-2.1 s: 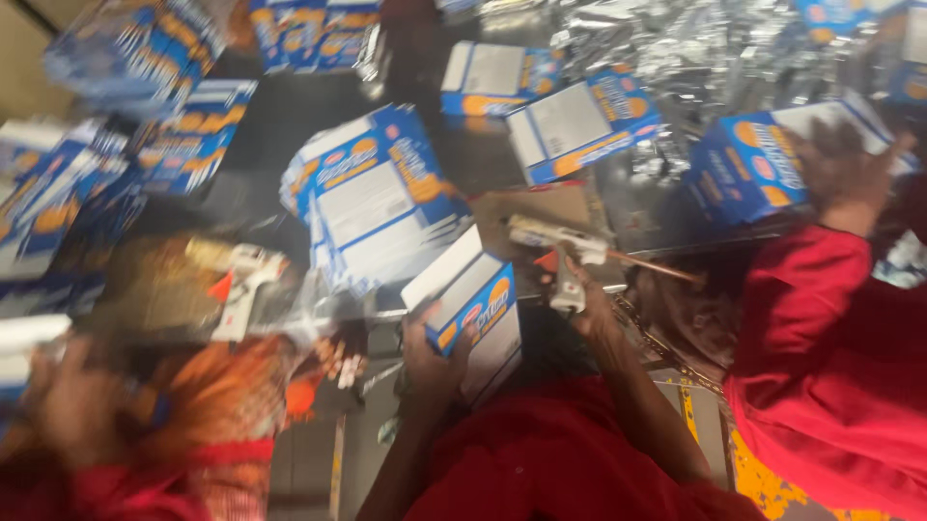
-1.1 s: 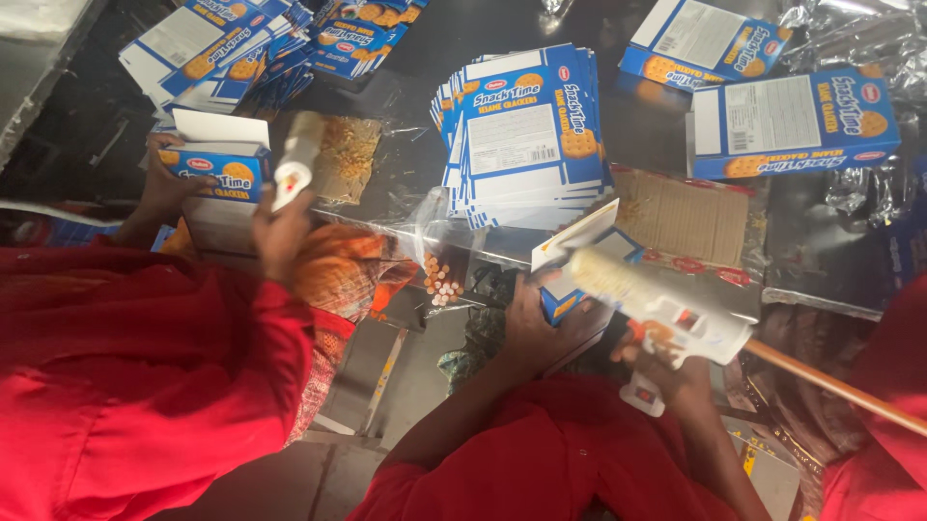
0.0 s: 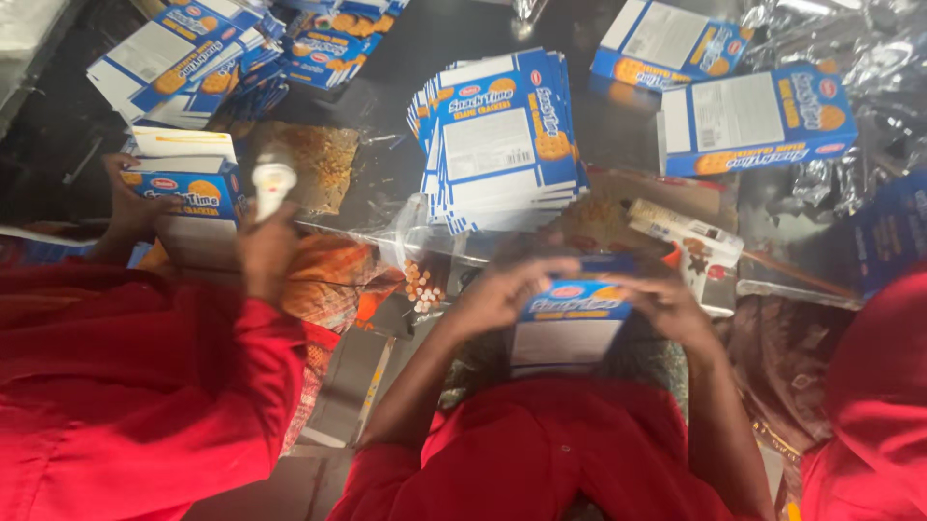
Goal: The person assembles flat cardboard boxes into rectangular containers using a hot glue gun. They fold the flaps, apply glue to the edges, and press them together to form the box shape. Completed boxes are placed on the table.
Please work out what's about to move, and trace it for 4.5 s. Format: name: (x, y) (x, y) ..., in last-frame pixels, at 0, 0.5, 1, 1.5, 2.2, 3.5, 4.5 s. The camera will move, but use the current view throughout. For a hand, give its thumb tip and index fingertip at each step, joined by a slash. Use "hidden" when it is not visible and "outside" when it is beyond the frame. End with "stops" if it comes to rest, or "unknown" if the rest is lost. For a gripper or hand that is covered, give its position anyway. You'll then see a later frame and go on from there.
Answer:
white hot glue gun: (695, 243) (695, 243) (695, 243) (695, 243) (695, 243) (652, 286) (691, 231)
blue cracker box: (500, 133) (460, 113) (554, 213) (567, 314) (559, 289) (551, 272) (565, 298)
left hand: (539, 275)/(559, 263) (424, 156)/(404, 150) (540, 267)/(532, 240) (527, 288)/(525, 253) (546, 287)/(524, 262) (563, 298)/(531, 264) (538, 287)/(556, 271)
right hand: (645, 273)/(642, 251) (680, 236)/(681, 212) (583, 277)/(613, 230) (611, 302)/(607, 283) (700, 289)/(707, 276) (608, 324)/(616, 302) (601, 288)/(595, 267)

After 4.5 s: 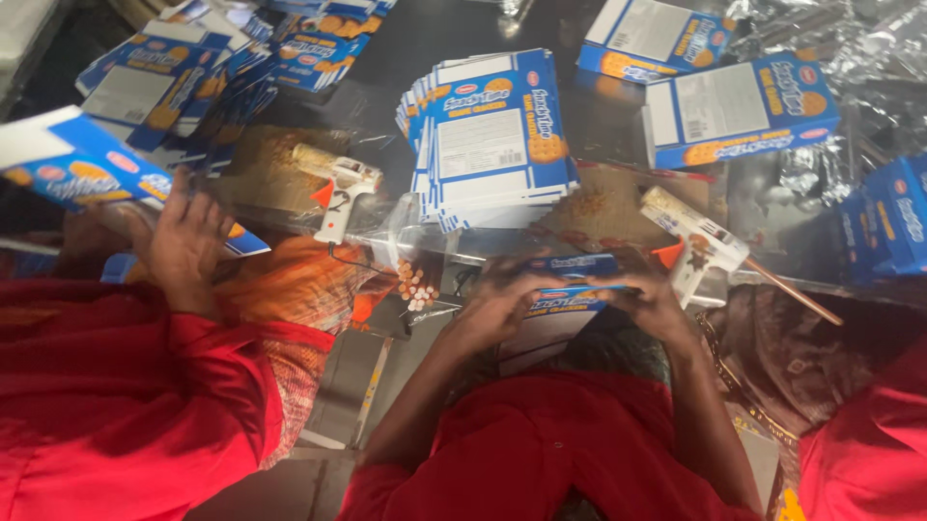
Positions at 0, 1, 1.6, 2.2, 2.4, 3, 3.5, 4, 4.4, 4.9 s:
white hot glue gun: (698, 236) (698, 236) (698, 236) (698, 236) (698, 236) (698, 236) (682, 238) (667, 271) (638, 283) (664, 264)
blue cracker box: (492, 133) (575, 204) (589, 207) (549, 255) (562, 287) (567, 317) (550, 289) (536, 281) (539, 275) (544, 273)
left hand: (538, 292)/(556, 277) (500, 267)/(505, 233) (534, 256)/(545, 228) (530, 243)/(481, 200) (525, 273)/(492, 219) (565, 320)/(553, 284) (546, 295)/(519, 260) (541, 290)/(511, 257) (548, 298)/(522, 263) (547, 297)/(521, 263)
right hand: (600, 295)/(594, 274) (619, 255)/(652, 222) (624, 262)/(657, 222) (578, 322)/(574, 301) (605, 291)/(613, 261) (636, 295)/(645, 280) (703, 262)/(662, 249) (640, 316)/(643, 281) (600, 320)/(608, 297) (622, 301)/(634, 281)

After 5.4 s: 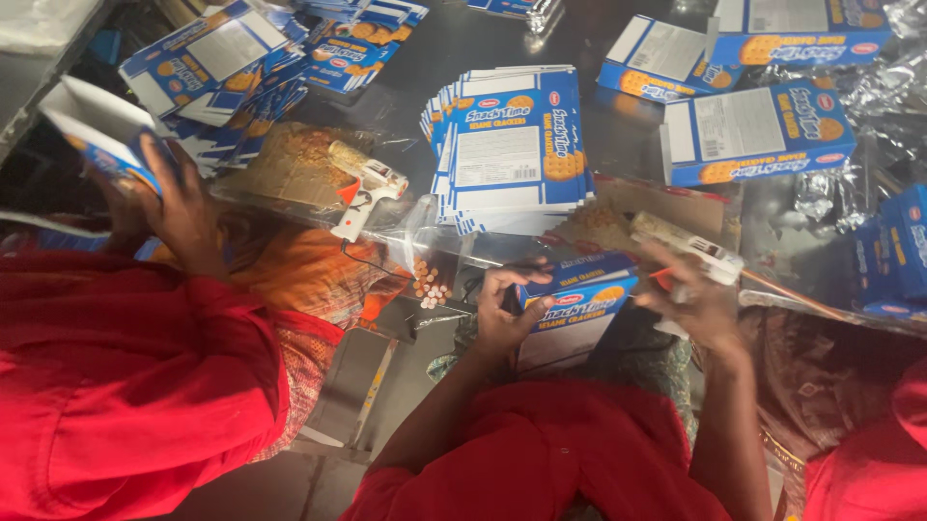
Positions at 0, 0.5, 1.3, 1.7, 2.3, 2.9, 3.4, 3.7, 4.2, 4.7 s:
white hot glue gun: (692, 253) (692, 253) (692, 253) (692, 253) (692, 253) (679, 259) (633, 319) (678, 296) (698, 279) (696, 255)
blue cracker box: (572, 311) (893, 92) hidden hidden hidden hidden hidden hidden hidden hidden
blue cracker box: (513, 142) (512, 151) (577, 242) (581, 305) (603, 330) (558, 296) (558, 279) (565, 292) (569, 297) (571, 324)
left hand: (549, 300)/(528, 283) (472, 177)/(437, 162) (554, 284)/(546, 263) (524, 274)/(494, 237) (584, 331)/(576, 300) (556, 299)/(527, 266) (566, 310)/(535, 279) (571, 317)/(543, 281) (567, 314)/(544, 283) (547, 304)/(541, 285)
right hand: (643, 296)/(652, 258) (789, 247)/(777, 230) (593, 297)/(625, 251) (613, 325)/(622, 290) (665, 313)/(672, 304) (680, 287)/(670, 252) (602, 356)/(607, 335) (625, 333)/(635, 311) (653, 304)/(667, 285) (621, 305)/(619, 274)

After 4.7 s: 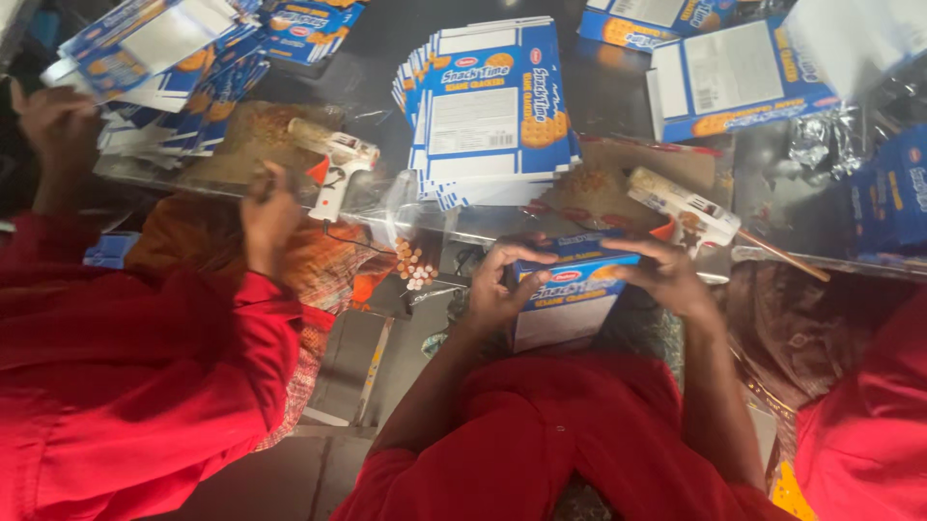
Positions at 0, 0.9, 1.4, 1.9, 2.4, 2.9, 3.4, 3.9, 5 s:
white hot glue gun: (690, 214) (690, 214) (690, 214) (690, 214) (690, 214) (690, 214) (694, 220) (637, 276) (676, 211)
blue cracker box: (490, 109) (493, 107) (595, 159) (586, 229) (578, 292) (589, 272) (569, 260) (566, 243) (557, 274)
left hand: (545, 275)/(538, 256) (436, 143)/(404, 142) (522, 258)/(512, 243) (544, 227)/(520, 209) (556, 279)/(559, 264) (577, 281)/(558, 253) (568, 274)/(539, 240) (574, 277)/(543, 246) (541, 269)/(514, 255)
right hand: (619, 271)/(616, 240) (651, 232)/(641, 219) (603, 234)/(684, 181) (610, 283)/(626, 240) (619, 272)/(607, 260) (682, 278)/(688, 267) (682, 253)/(670, 240) (606, 319)/(611, 289) (662, 242)/(675, 228)

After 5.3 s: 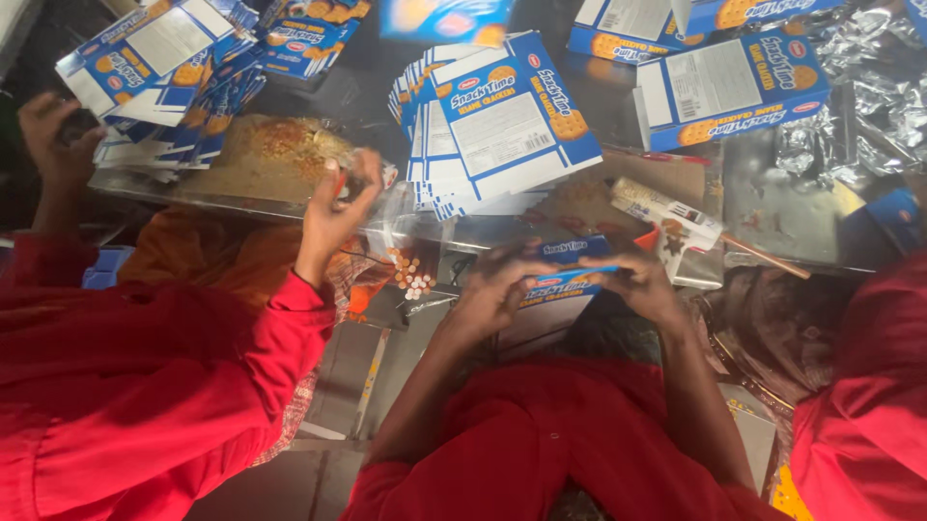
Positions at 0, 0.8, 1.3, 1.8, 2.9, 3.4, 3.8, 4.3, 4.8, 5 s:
white hot glue gun: (672, 223) (672, 223) (672, 223) (672, 223) (669, 215) (640, 267) (648, 255) (669, 242) (666, 221) (666, 221)
blue cracker box: (510, 119) (514, 132) (519, 189) (549, 271) (554, 278) (539, 257) (539, 258) (542, 260) (549, 290) (549, 293)
left hand: (533, 281)/(546, 262) (487, 257)/(491, 238) (510, 257)/(511, 247) (491, 257)/(456, 222) (540, 286)/(515, 250) (543, 280)/(511, 248) (543, 288)/(514, 252) (539, 284)/(515, 252) (524, 280)/(506, 268) (515, 273)/(517, 267)
right hand: (591, 277)/(584, 256) (585, 150)/(590, 141) (573, 257)/(619, 206) (588, 299)/(594, 254) (659, 239)/(634, 228) (608, 311)/(608, 289) (602, 298)/(606, 280) (625, 279)/(634, 261) (615, 274)/(619, 230) (598, 270)/(594, 248)

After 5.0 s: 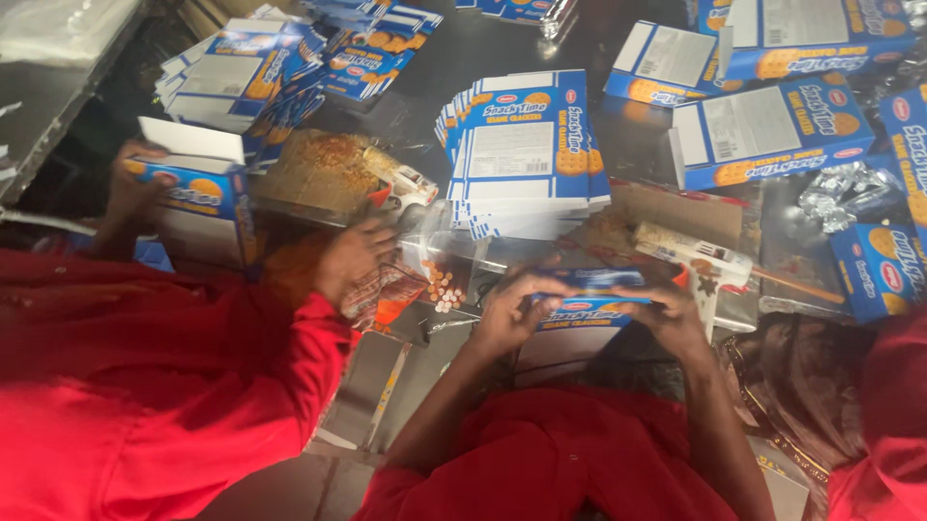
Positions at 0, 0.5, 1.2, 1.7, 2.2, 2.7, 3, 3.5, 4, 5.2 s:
white hot glue gun: (701, 259) (701, 259) (701, 259) (701, 259) (701, 259) (701, 259) (701, 255) (732, 290) (690, 315) (700, 260)
blue cracker box: (579, 318) outside outside outside outside outside outside outside outside hidden
blue cracker box: (524, 142) (517, 144) (608, 227) (551, 300) (595, 303) (588, 297) (582, 292) (577, 281) (592, 295) (584, 324)
left hand: (549, 296)/(550, 290) (477, 179)/(446, 181) (582, 305)/(576, 278) (559, 280)/(533, 261) unknown
right hand: (627, 299)/(625, 278) (758, 276)/(742, 257) (604, 287)/(638, 239) (610, 347)/(610, 325) (645, 290)/(623, 294) (680, 296)/(680, 287) (702, 296)/(686, 289) (691, 334)/(678, 321) (638, 344)/(648, 322) (621, 301)/(614, 281)

